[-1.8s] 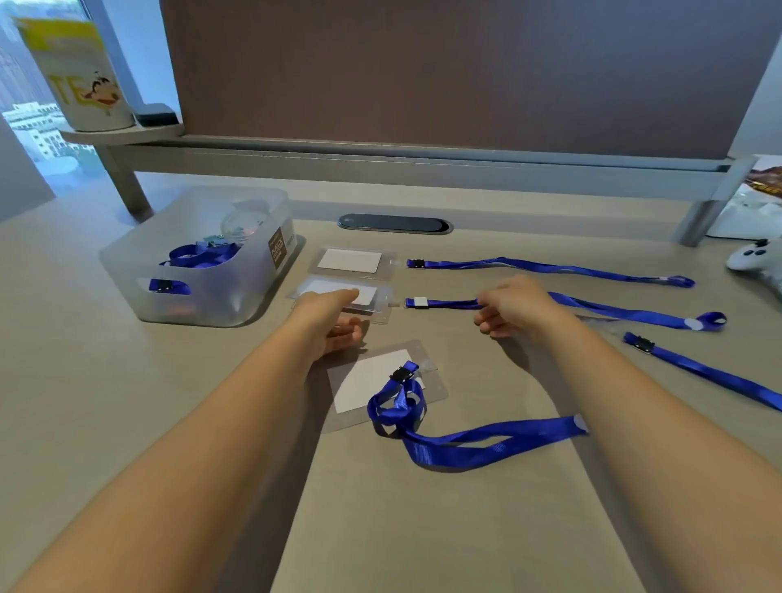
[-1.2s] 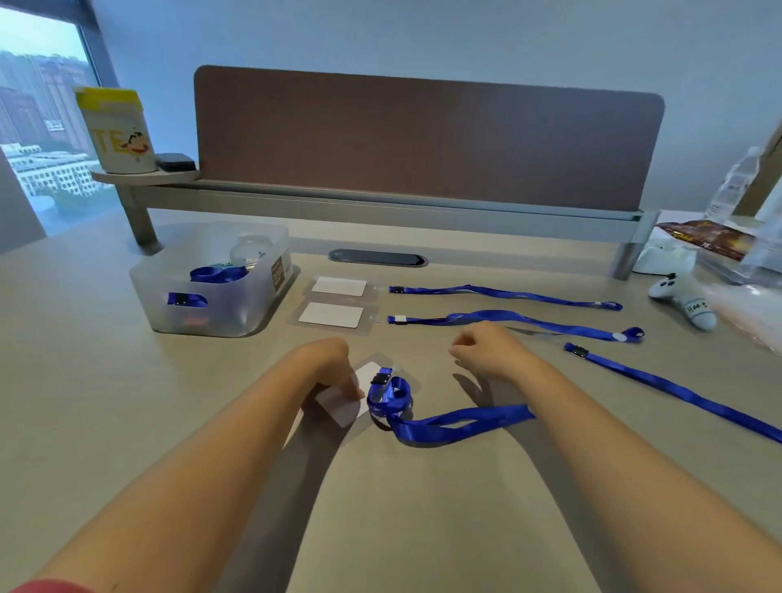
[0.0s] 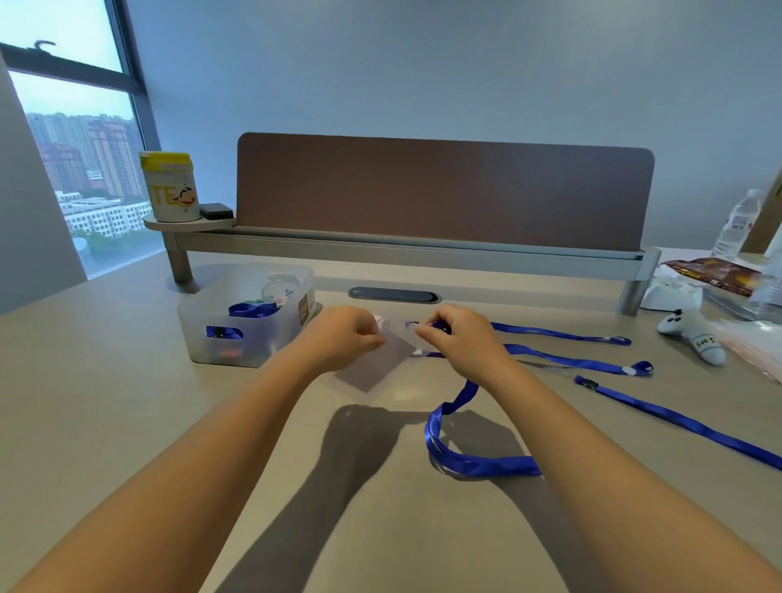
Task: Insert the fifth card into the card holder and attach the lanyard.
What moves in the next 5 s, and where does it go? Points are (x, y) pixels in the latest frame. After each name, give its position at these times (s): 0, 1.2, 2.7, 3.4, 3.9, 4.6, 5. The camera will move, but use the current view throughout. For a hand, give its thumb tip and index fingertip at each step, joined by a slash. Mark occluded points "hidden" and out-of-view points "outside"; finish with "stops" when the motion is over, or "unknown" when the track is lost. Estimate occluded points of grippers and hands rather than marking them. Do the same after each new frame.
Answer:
clear card holder with white card: (376, 357) (382, 355) (370, 297) (363, 330) (361, 336) (213, 294) (163, 279)
blue lanyard: (446, 455) (438, 464) (445, 463) (433, 419) (458, 425) (303, 268) (247, 286)
left hand: (382, 331)/(377, 333) (398, 332)/(396, 321) (361, 298)/(359, 303) (348, 317)/(348, 313) (346, 328)/(344, 317) (197, 264)/(198, 261) (142, 249)/(143, 248)
right hand: (415, 319)/(417, 324) (418, 309)/(413, 314) (394, 305)/(394, 316) (435, 321)/(436, 335) (418, 399)/(428, 391) (323, 236)/(315, 246) (260, 269)/(257, 263)

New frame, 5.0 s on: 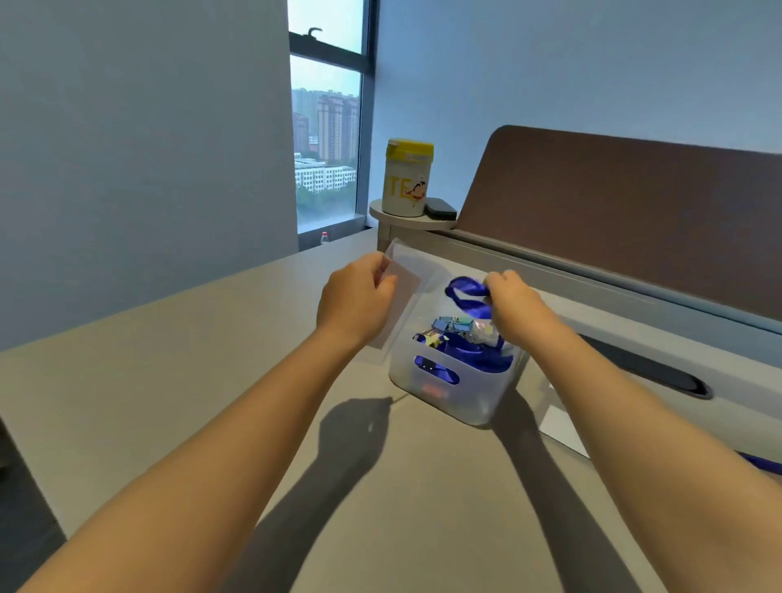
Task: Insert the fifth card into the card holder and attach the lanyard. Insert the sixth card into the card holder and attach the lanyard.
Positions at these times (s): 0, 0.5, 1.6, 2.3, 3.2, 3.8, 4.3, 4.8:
clear card holder with white card: (395, 297) (439, 299) outside outside (715, 516) (726, 530) (713, 545) (756, 539)
blue lanyard: (470, 320) (470, 340) stops
left hand: (389, 264)/(386, 260) (437, 285)/(432, 280) outside outside (758, 485)/outside (766, 510)/(752, 472) (747, 484)/(723, 471) (767, 461)/(749, 516)
right hand: (491, 303)/(485, 292) (535, 349)/(518, 322) outside outside outside (762, 503)/(752, 530) (746, 508)/(705, 504) outside/(743, 493)

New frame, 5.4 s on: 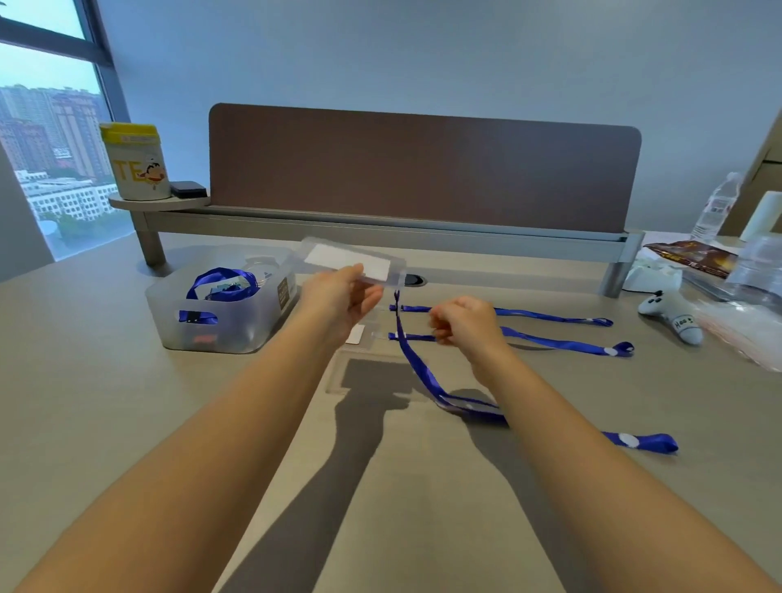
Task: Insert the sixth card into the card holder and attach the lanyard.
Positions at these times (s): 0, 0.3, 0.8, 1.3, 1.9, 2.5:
clear card holder with white card: (348, 263) (394, 245) (432, 268) (490, 275) (318, 367) (309, 380)
blue lanyard: (495, 416) (516, 413) (588, 324) (727, 271) (553, 405) (528, 396)
left hand: (363, 263)/(369, 271) (409, 240)/(416, 252) (448, 264)/(458, 275) (503, 278)/(513, 286) (334, 368)/(337, 375) (298, 465)/(317, 475)
right hand: (431, 313)/(419, 322) (385, 350)/(393, 309) (569, 279)/(550, 283) (671, 267)/(647, 261) (462, 372)/(450, 382) (459, 482)/(445, 481)

